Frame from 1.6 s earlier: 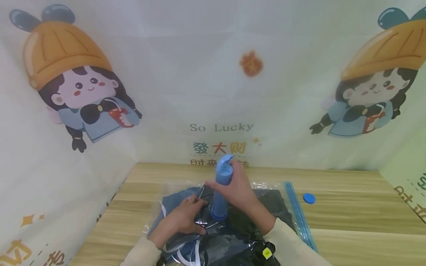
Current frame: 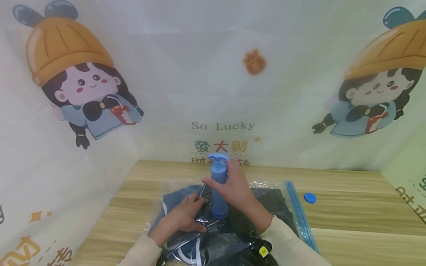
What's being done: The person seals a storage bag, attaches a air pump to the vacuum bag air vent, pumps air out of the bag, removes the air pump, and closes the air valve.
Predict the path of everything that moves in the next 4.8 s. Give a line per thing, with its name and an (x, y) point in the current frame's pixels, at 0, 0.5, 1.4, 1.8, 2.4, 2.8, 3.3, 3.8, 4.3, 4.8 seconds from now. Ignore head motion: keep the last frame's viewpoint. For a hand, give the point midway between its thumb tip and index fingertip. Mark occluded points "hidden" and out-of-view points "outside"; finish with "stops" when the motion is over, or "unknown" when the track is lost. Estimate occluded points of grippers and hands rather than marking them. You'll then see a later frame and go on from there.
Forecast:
right hand: (207, 165) (208, 169) (208, 165) (209, 166) (215, 166) (212, 163) (215, 166) (215, 170) (214, 167) (212, 167)

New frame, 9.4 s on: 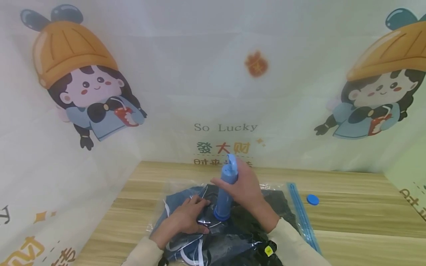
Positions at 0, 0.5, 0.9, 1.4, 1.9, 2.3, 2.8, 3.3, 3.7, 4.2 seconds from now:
left hand: (205, 211) (205, 211) (205, 210) (205, 210) (205, 210) (223, 187) (226, 189) stops
right hand: (213, 168) (217, 172) (215, 170) (215, 173) (215, 173) (215, 172) (217, 165) (213, 144) (215, 117) (216, 147)

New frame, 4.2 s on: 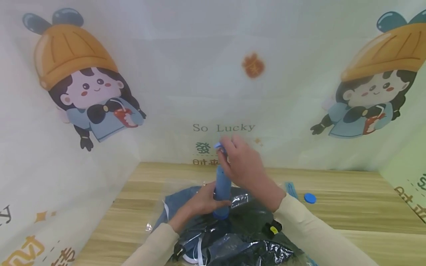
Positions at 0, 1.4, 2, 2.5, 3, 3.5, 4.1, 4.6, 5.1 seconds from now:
right hand: (215, 146) (217, 117) (213, 155) (214, 157) (214, 117) (216, 144) (214, 160) (214, 147) (215, 124)

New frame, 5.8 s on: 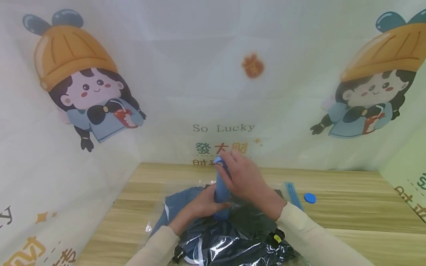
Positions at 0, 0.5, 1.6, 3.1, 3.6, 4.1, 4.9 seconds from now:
right hand: (212, 160) (216, 151) (214, 163) (212, 162) (204, 133) (205, 145) (211, 159)

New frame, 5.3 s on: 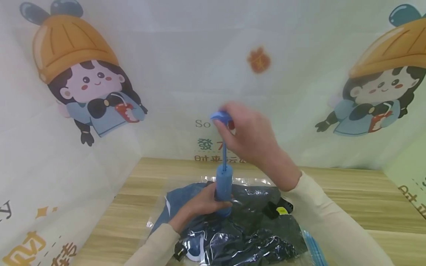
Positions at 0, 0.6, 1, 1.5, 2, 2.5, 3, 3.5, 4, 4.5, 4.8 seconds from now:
right hand: (212, 122) (214, 139) (213, 155) (214, 149) (215, 114) (213, 143) (213, 162) (213, 123) (216, 120) (214, 152) (214, 159)

